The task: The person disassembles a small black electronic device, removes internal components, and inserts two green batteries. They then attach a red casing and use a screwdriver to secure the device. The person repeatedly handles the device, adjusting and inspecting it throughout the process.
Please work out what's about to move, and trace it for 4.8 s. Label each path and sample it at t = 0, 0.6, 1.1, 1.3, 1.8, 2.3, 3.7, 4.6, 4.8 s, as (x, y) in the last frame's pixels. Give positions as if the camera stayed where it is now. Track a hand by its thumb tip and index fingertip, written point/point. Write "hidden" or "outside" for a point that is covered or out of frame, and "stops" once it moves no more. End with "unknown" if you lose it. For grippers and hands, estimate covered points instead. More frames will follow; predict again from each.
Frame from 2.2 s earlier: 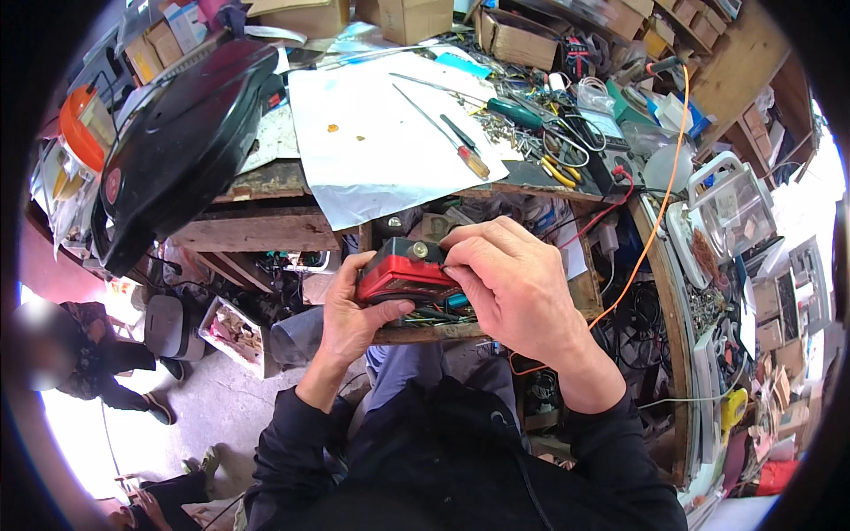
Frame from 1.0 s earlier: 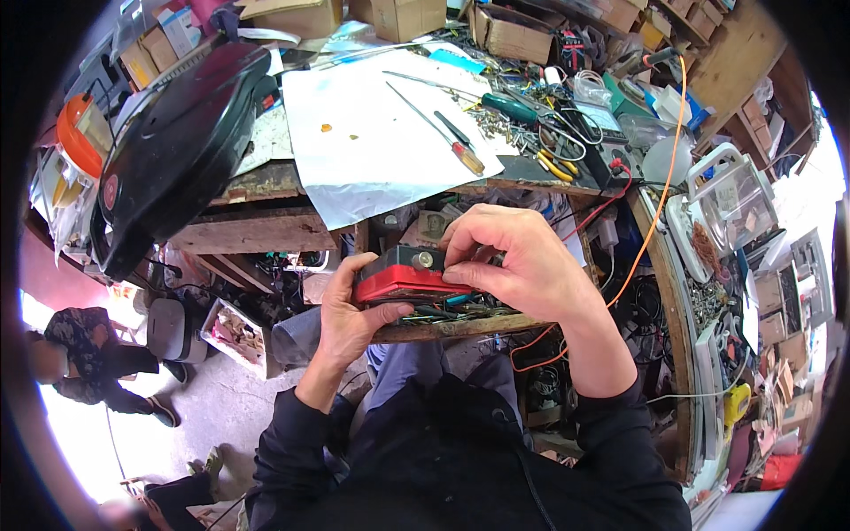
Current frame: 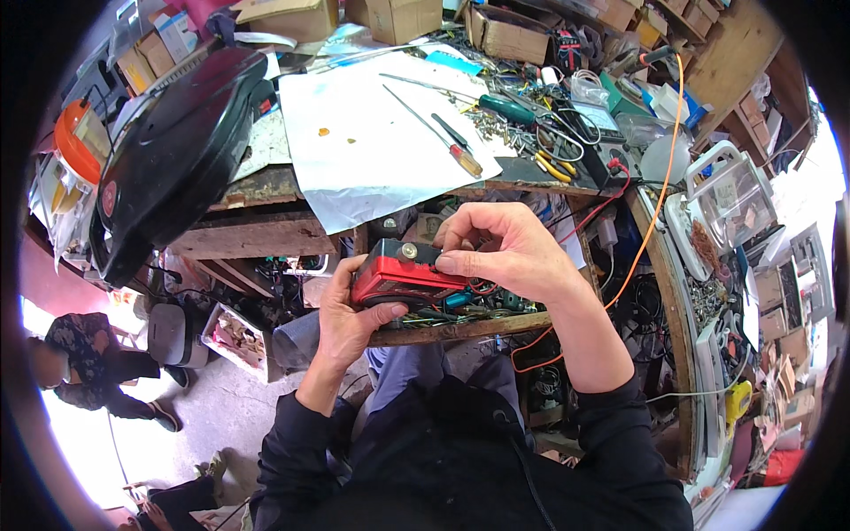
red and black portable radio: (404, 273) (406, 276) (407, 277) (407, 278) (406, 274) (407, 275) (410, 278) (411, 247) (399, 246)
left hand: (406, 309)/(378, 262) (407, 312)/(377, 262) (407, 312)/(377, 261) (407, 312)/(376, 260) (406, 309)/(378, 260) (406, 310)/(378, 261) (410, 309)/(385, 263) (378, 256)/(387, 244) (354, 257)/(380, 250)
right hand: (441, 265)/(450, 255) (441, 274)/(457, 262) (444, 275)/(460, 264) (446, 277)/(461, 266) (443, 270)/(451, 257) (440, 271)/(453, 260) (435, 312)/(430, 242) (465, 245)/(443, 229) (475, 189)/(447, 203)

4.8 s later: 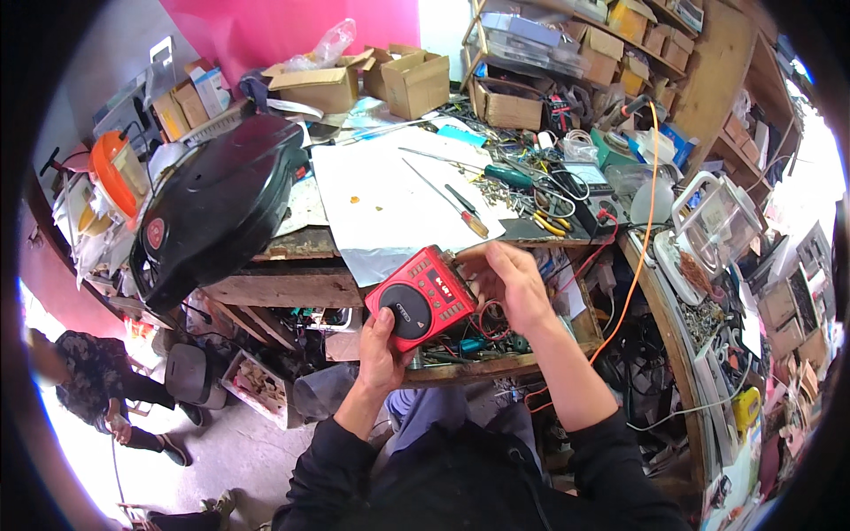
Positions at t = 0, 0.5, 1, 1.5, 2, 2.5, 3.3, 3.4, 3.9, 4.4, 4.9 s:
red and black portable radio: (420, 297) (372, 301) (377, 308) (380, 304) (365, 298) (351, 302) (420, 315) (421, 314) (417, 307) stops
left hand: (382, 305)/(403, 301) (333, 304)/(372, 303) (337, 308)/(371, 306) (336, 305)/(375, 305) (329, 303)/(370, 299) (325, 304)/(359, 293) (384, 318)/(395, 304) (384, 317)/(396, 303) (378, 304)/(400, 303) (381, 309)/(397, 300) (374, 307)/(394, 302)
right hand: (482, 247)/(459, 260) (348, 216)/(348, 213) (525, 187)/(523, 185) (647, 230)/(642, 226) (649, 229)/(648, 228) (596, 327)/(590, 322) (590, 315)/(589, 308) (590, 315)/(589, 308) (588, 316)/(586, 309) (584, 320)/(583, 313) (590, 354)/(587, 347)

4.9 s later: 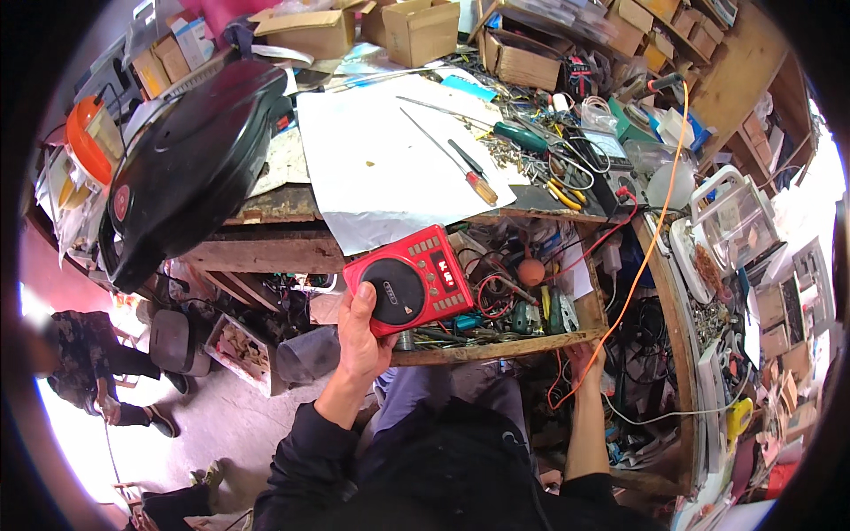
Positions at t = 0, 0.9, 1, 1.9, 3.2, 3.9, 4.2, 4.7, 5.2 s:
red and black portable radio: (409, 280) (453, 243) (458, 238) (458, 259) (464, 269) stops
left hand: (360, 282)/(384, 274) (406, 254)/(430, 252) (424, 254)/(434, 251) (403, 238)/(454, 256) (408, 245)/(450, 261) (414, 243)/(451, 262) (415, 242)/(455, 263) (422, 242)/(459, 267) (424, 242)/(460, 272)
right hand: (587, 334)/(584, 326) (504, 270)/(498, 232) (511, 262)/(504, 226) (482, 288)/(491, 239) (495, 270)/(497, 254) (495, 270)/(496, 261) (495, 271)/(497, 266) (505, 256)/(500, 257) (504, 250)/(499, 254)

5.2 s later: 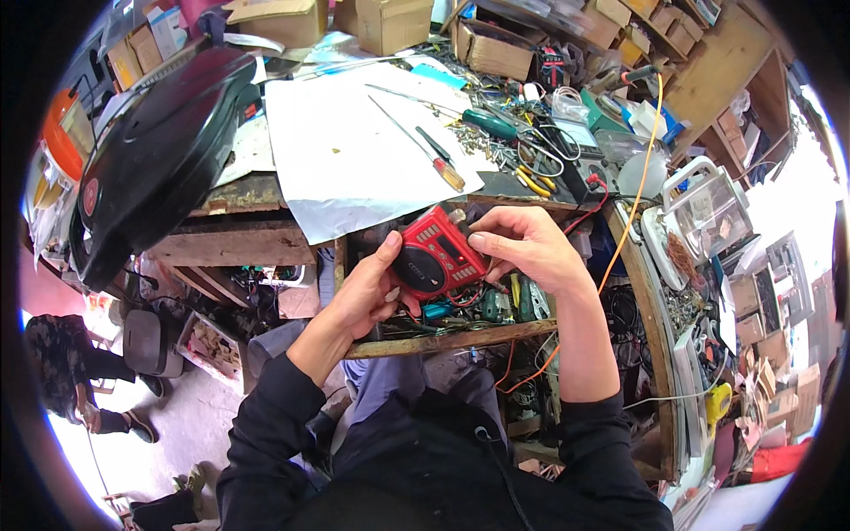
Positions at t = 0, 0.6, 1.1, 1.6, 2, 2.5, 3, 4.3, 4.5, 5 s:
red and black portable radio: (436, 254) (435, 256) (435, 256) (437, 258) (438, 260) (436, 258) (434, 254) (356, 181) (324, 152) (320, 148)
left hand: (391, 229)/(429, 260) (390, 229)/(425, 248) (389, 229)/(424, 254) (390, 231)/(423, 253) (391, 231)/(425, 255) (390, 232)/(425, 256) (388, 231)/(420, 254) (354, 213)/(328, 153) (325, 169)/(306, 133) (325, 158)/(301, 127)
right hand: (473, 236)/(468, 240) (471, 242)/(468, 244) (471, 243)/(467, 245) (471, 245)/(467, 246) (472, 246)/(468, 249) (473, 245)/(471, 248) (476, 244)/(480, 235) (444, 203)/(443, 163) (435, 152)/(447, 148) (434, 154)/(441, 153)

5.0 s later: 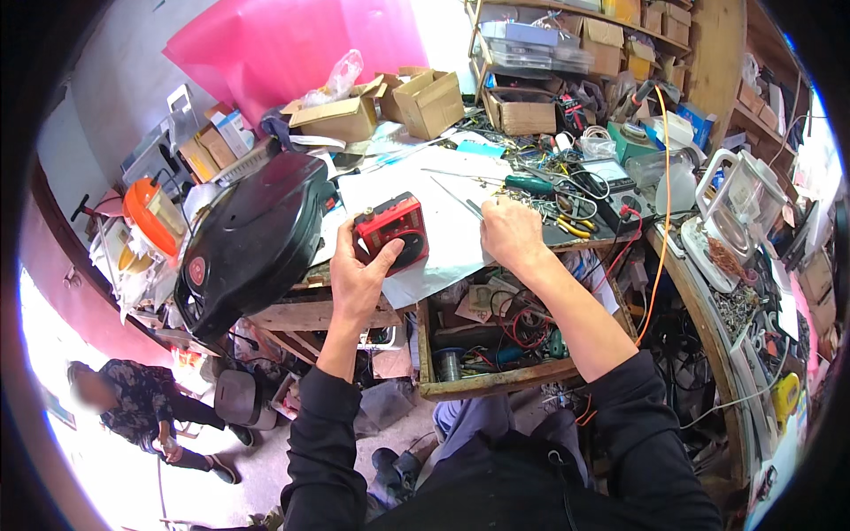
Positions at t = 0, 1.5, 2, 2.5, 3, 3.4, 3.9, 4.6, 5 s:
red and black portable radio: (392, 231) (418, 246) (418, 251) (418, 251) (418, 252) (417, 254) (421, 251) stops
black tweezers: (475, 208) (484, 232) (454, 249) (448, 253) (442, 264) (443, 264) (466, 254) (459, 266) (467, 261)
left hand: (396, 238)/(374, 215) (434, 265)/(397, 232) (434, 269)/(403, 237) (434, 267)/(404, 237) (433, 269)/(404, 237) (434, 270)/(406, 238) (435, 270)/(404, 238) (434, 266)/(412, 233) (440, 260)/(419, 231)
right hand: (488, 220)/(494, 218) (474, 239)/(473, 226) (447, 258)/(446, 244) (448, 258)/(445, 246) (446, 263)/(437, 252) (446, 261)/(437, 254) (456, 257)/(452, 245) (445, 265)/(447, 251) (453, 260)/(453, 250)

